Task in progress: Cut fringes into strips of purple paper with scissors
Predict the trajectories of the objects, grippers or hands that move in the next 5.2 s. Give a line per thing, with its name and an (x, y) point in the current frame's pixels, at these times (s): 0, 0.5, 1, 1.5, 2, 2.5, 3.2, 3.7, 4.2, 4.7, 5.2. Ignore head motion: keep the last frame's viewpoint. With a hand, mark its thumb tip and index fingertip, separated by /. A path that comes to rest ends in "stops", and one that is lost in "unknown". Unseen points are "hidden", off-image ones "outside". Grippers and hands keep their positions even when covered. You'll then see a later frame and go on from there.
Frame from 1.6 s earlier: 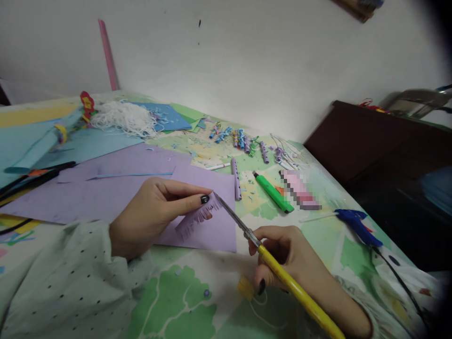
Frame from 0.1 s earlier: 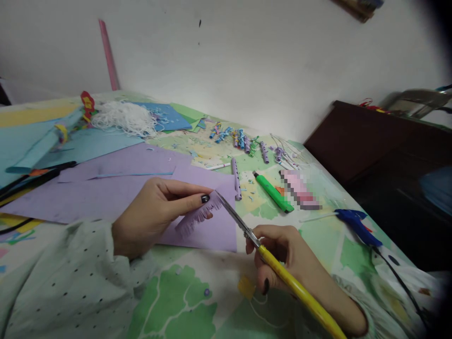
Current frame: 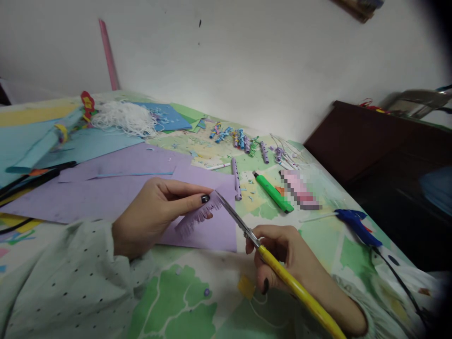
right hand: (238, 287)/(266, 265) (236, 285)/(254, 261) (238, 284)/(256, 262) (238, 282)/(252, 262) (240, 283)/(257, 260) (241, 281)/(261, 261) (242, 285)/(260, 264) (242, 281)/(253, 259) (243, 279)/(256, 262) (235, 279)/(256, 261) (236, 281)/(263, 264)

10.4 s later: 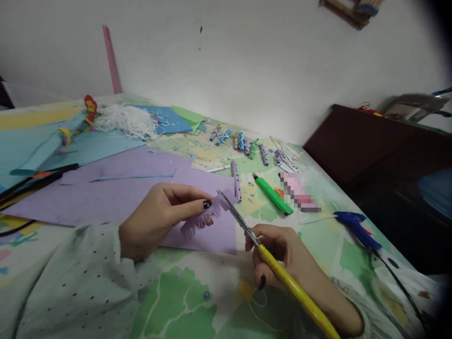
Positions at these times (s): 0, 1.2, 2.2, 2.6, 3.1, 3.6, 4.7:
right hand: (239, 284)/(259, 262) (247, 288)/(247, 263) (245, 286)/(244, 264) (246, 288)/(244, 264) (246, 290)/(249, 273) (243, 286)/(248, 272) (241, 283)/(256, 268)

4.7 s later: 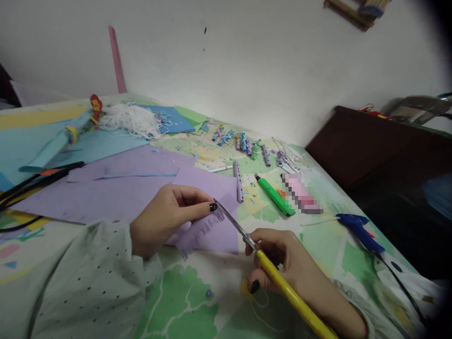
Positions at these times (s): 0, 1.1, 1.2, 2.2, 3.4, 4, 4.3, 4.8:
right hand: (245, 282)/(259, 269) (238, 281)/(257, 268) (238, 281)/(258, 268) (248, 284)/(251, 264) (243, 289)/(250, 266) (249, 287)/(249, 265) (252, 284)/(253, 270) (249, 283)/(252, 269)

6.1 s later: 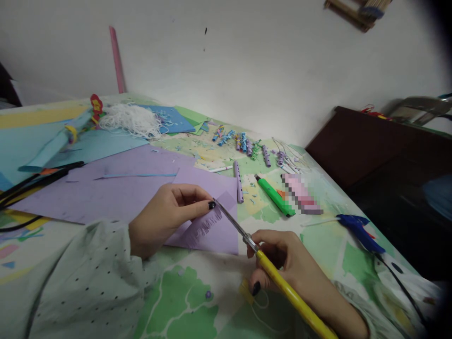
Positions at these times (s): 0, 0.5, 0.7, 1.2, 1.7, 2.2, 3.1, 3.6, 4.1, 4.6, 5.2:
yellow-handled scissors: (267, 263) (267, 264) (268, 264) (268, 264) (268, 263) (269, 263) (278, 259) (281, 247) (281, 258) (280, 261) (278, 267)
fringed purple paper strip: (205, 223) (204, 223) (204, 221) (204, 222) (204, 222) (203, 218) (205, 194) (205, 188) (207, 199) (213, 209) (217, 220)
left hand: (214, 205)/(214, 208) (213, 206)/(214, 207) (212, 204)/(213, 206) (214, 205)/(214, 206) (213, 205)/(215, 206) (213, 200)/(215, 200) (213, 197)/(209, 183) (208, 191)/(206, 176) (210, 197)/(212, 189) (216, 210)/(225, 188) (215, 221)/(232, 197)
right hand: (237, 284)/(256, 268) (239, 290)/(252, 268) (242, 293)/(251, 267) (245, 292)/(252, 268) (245, 291)/(251, 267) (242, 288)/(251, 262) (252, 284)/(254, 255) (271, 270)/(253, 261) (275, 281)/(254, 267) (273, 291)/(253, 270) (267, 310)/(253, 274)

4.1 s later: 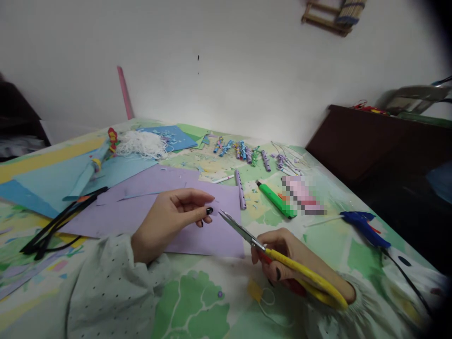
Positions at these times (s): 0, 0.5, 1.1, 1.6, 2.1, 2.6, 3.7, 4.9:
yellow-handled scissors: (278, 256) (276, 259) (274, 264) (274, 264) (272, 265) stops
fringed purple paper strip: (210, 210) (216, 218) (220, 227) stops
left hand: (213, 208)/(214, 201) (218, 219)/(225, 199) (219, 229)/(232, 206) (217, 230)/(230, 209) (216, 230)/(231, 210) (217, 230)/(230, 210) (218, 230)/(229, 212) (216, 230)/(229, 213)
right hand: (269, 275)/(257, 267) (268, 283)/(255, 269) (263, 298)/(255, 272) (261, 304)/(255, 272) (263, 294)/(254, 272) (258, 296)/(257, 272) (254, 296)/(260, 274) (256, 300)/(252, 273)

